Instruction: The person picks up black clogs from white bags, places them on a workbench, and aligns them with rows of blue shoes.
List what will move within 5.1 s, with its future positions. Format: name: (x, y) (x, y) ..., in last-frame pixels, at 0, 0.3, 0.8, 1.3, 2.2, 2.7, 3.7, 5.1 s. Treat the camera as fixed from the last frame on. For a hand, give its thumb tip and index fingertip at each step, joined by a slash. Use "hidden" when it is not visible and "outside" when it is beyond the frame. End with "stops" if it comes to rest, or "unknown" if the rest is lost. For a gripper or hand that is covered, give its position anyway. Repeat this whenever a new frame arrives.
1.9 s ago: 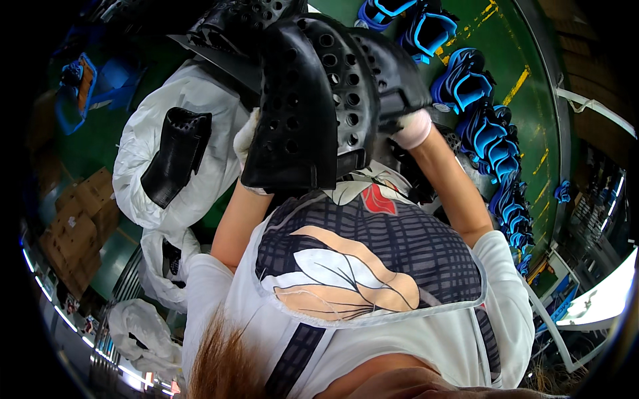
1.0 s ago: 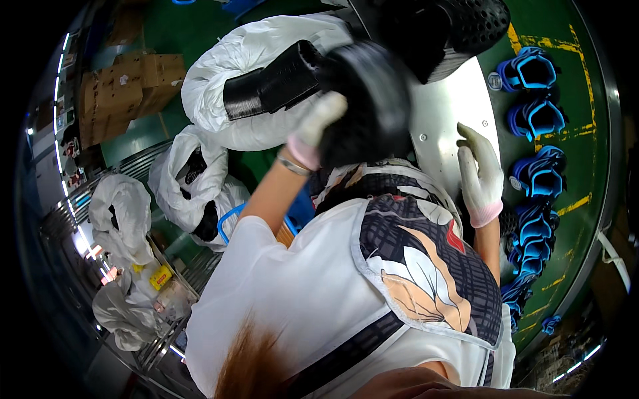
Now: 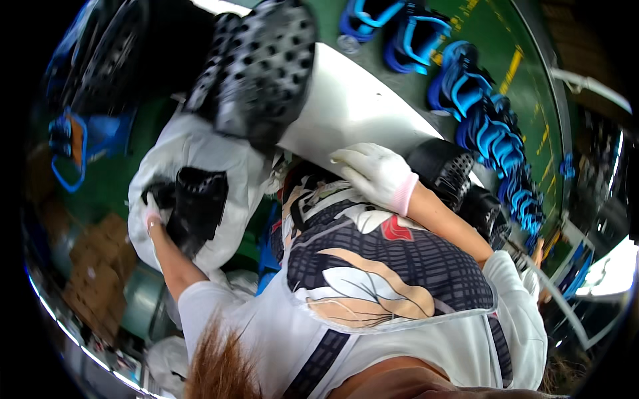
black and blue sneaker: hidden hidden (351, 6) outside (369, 2) (444, 46) (499, 98) (415, 27)
black and blue sneaker: hidden hidden (414, 55) (398, 23) (409, 33) (458, 80) (459, 73) (459, 73)
black perforated shoe insert: hidden (454, 162) (454, 162) (454, 162) (461, 162) (463, 165) (472, 176) hidden
left hand: (149, 199)/(137, 200) (141, 203)/(132, 207) (289, 143)/(286, 128) (370, 50)/(357, 28) (379, 43)/(370, 29) (449, 96)/(445, 78) (475, 146)/(470, 140) (417, 78)/(407, 74)
right hand: (347, 172)/(338, 158) (381, 170)/(372, 155) (478, 165)/(477, 156) (430, 187)/(445, 169) (433, 195)/(450, 175) (433, 192)/(452, 173) (463, 211)/(476, 183) (412, 38)/(414, 42)

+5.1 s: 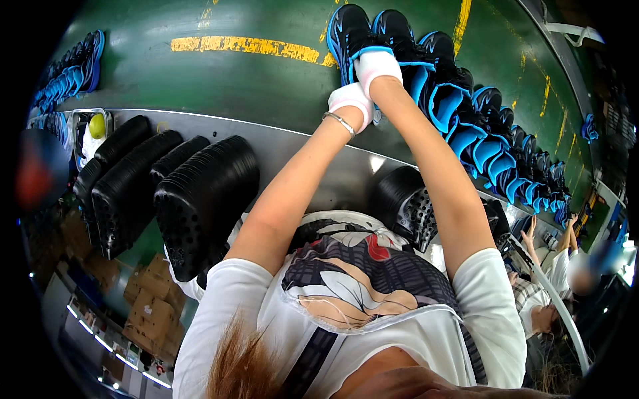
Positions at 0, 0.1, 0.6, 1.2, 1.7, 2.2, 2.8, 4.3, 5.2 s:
black and blue sneaker: (351, 45) (347, 48) (368, 99) stops
black and blue sneaker: (397, 42) (397, 42) (397, 42) (397, 42) (397, 42) (397, 42) (397, 42) (385, 54) (346, 75)
black and blue sneaker: (439, 70) (439, 70) (439, 70) (439, 70) (439, 70) (439, 70) (439, 70) (439, 70) (406, 111)
black and blue sneaker: (475, 168) (475, 168) (475, 168) (475, 168) (475, 168) (475, 168) (475, 168) hidden (444, 125)
black perforated shoe insert: (439, 219) (439, 219) (439, 219) (434, 222) (424, 200) (434, 226) (399, 211) hidden hidden
left hand: (372, 103)/(363, 99) (365, 103)/(361, 99) (345, 159)/(344, 146) (409, 180)/(411, 136) (390, 197)/(372, 160) (421, 220)/(413, 185) (403, 214)/(406, 202) (382, 97)/(376, 92) (414, 142)/(416, 123)
right hand: (353, 58)/(361, 60) (353, 51)/(358, 54) (427, 167)/(430, 144) (431, 239)/(439, 224) (405, 229)/(418, 217) (434, 259)/(450, 249) (405, 241)/(419, 226) (364, 49)/(369, 50) (442, 135)/(448, 125)

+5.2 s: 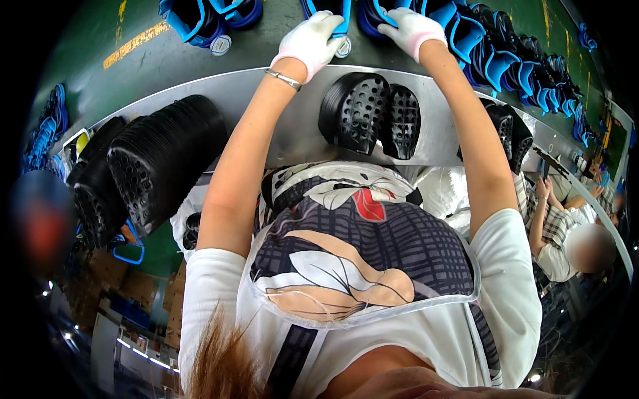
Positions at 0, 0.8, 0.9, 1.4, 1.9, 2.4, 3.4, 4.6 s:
black and blue sneaker: (327, 15) outside outside outside outside outside outside (252, 22)
black and blue sneaker: (382, 17) outside stops
black perforated shoe insert: (363, 113) (348, 112) (353, 113) (343, 145) (316, 92) outside hidden hidden
left hand: (343, 38)/(340, 20) (302, 113)/(302, 103) (305, 115)/(304, 106) (330, 122)/(353, 87) (302, 68)/(293, 55) (306, 40)/(303, 23) (332, 30)/(334, 27) (373, 127)/(369, 99)
right hand: (378, 23)/(387, 15) (357, 162)/(365, 143) (363, 161)/(373, 144) (388, 199)/(389, 162) (338, 134)/(350, 107) (319, 6)/outside outside (404, 148)/(410, 124)

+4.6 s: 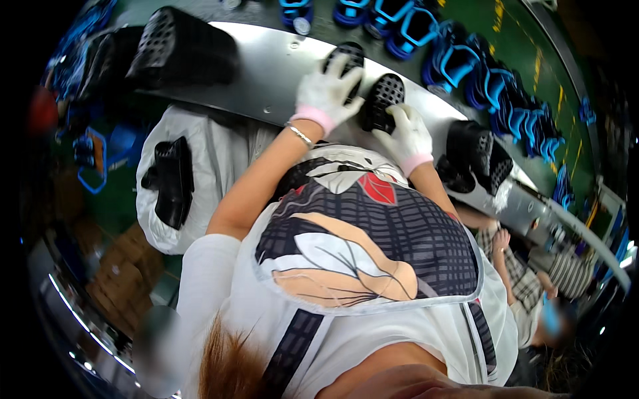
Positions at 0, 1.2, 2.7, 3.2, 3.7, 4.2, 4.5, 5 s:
black and blue sneaker: (296, 14) (296, 14) (296, 14) outside outside outside stops
black and blue sneaker: (351, 10) (351, 10) outside (318, 11) outside outside stops
black perforated shoe insert: (385, 100) (340, 13) hidden hidden hidden hidden hidden hidden
black perforated shoe insert: (344, 68) (344, 68) (344, 68) (344, 68) (367, 76) (360, 70) (374, 77) (377, 43)
left hand: (355, 99)/(359, 73) (335, 7)/(345, 12) (341, 18)/(340, 18) outside outside (369, 32)/(391, 47) (375, 35)/(376, 35) (355, 8)/(358, 18)
right hand: (380, 132)/(390, 111) (344, 43)/(366, 48) outside (374, 88)/(383, 85) (351, 114)/(366, 91) (374, 119)/(392, 83) (387, 108)/(394, 95) (384, 60)/(399, 64)

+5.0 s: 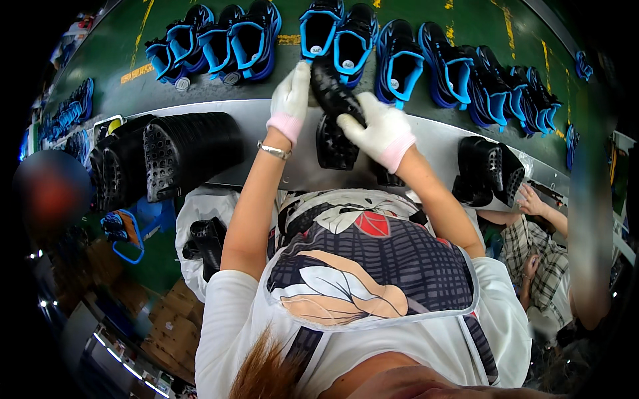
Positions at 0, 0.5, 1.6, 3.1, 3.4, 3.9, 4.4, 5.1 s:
black and blue sneaker: (319, 30) (323, 29) (319, 25) (278, 39) stops
black and blue sneaker: (354, 42) (354, 42) (354, 42) (354, 42) (354, 42) (354, 42) (335, 30) (336, 25)
black perforated shoe insert: (335, 95) (335, 44) hidden hidden hidden hidden hidden hidden
black perforated shoe insert: (395, 151) (395, 151) (395, 151) (398, 159) (379, 149) (347, 123) (351, 73) hidden
left hand: (303, 67)/(313, 71) (340, 69)/(334, 66) (348, 77)/(345, 75) (344, 129)/(340, 111) (382, 134)/(392, 137) (352, 119)/(350, 105) (336, 91)/(328, 71) (348, 76)/(346, 76)
right hand: (342, 118)/(361, 111) (342, 50)/(364, 49) (330, 46)/(345, 44) (402, 193)/(413, 172) (401, 198)/(411, 171) (371, 161)/(382, 137) (365, 91)/(385, 95) (329, 39)/(342, 44)

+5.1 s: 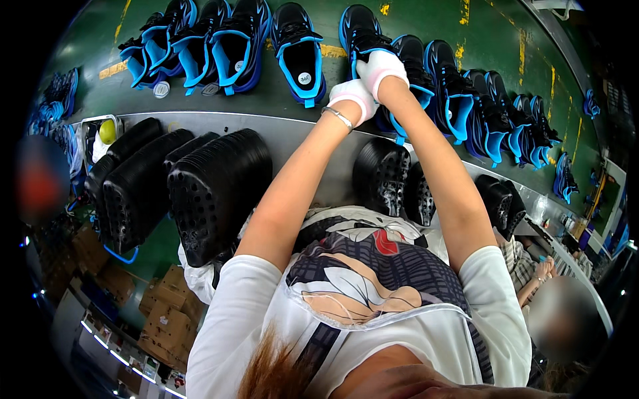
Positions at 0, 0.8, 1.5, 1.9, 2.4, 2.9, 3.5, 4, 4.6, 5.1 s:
black and blue sneaker: (299, 55) (281, 64) (264, 53) stops
black and blue sneaker: (364, 42) (332, 68) (312, 59) stops
black and blue sneaker: (411, 80) (411, 80) (411, 80) (411, 80) (411, 80) (387, 69) (382, 56) (389, 52) (357, 67) (368, 91)
black perforated shoe insert: (392, 180) (392, 180) (394, 175) (393, 201) (391, 167) (402, 114) hidden hidden hidden hidden
black perforated shoe insert: (422, 195) (422, 195) (422, 195) (422, 195) (422, 195) (422, 195) (422, 195) (422, 195) (422, 195) (438, 197)
left hand: (373, 101)/(369, 98) (346, 95)/(338, 80) (364, 157)/(358, 142) (390, 184)/(405, 169) (406, 157)/(392, 139) (377, 126)/(377, 116) (403, 114)/(389, 111) (409, 111)/(391, 97) (368, 91)/(359, 75) (414, 167)/(390, 127)
right hand: (359, 61)/(369, 66) (394, 104)/(394, 94) (392, 212)/(405, 190) (417, 246)/(423, 210) (401, 207)/(406, 184) (413, 126)/(423, 126) (384, 75)/(393, 80) (390, 67)/(396, 62) (462, 196)/(460, 188) (428, 222)/(440, 200)

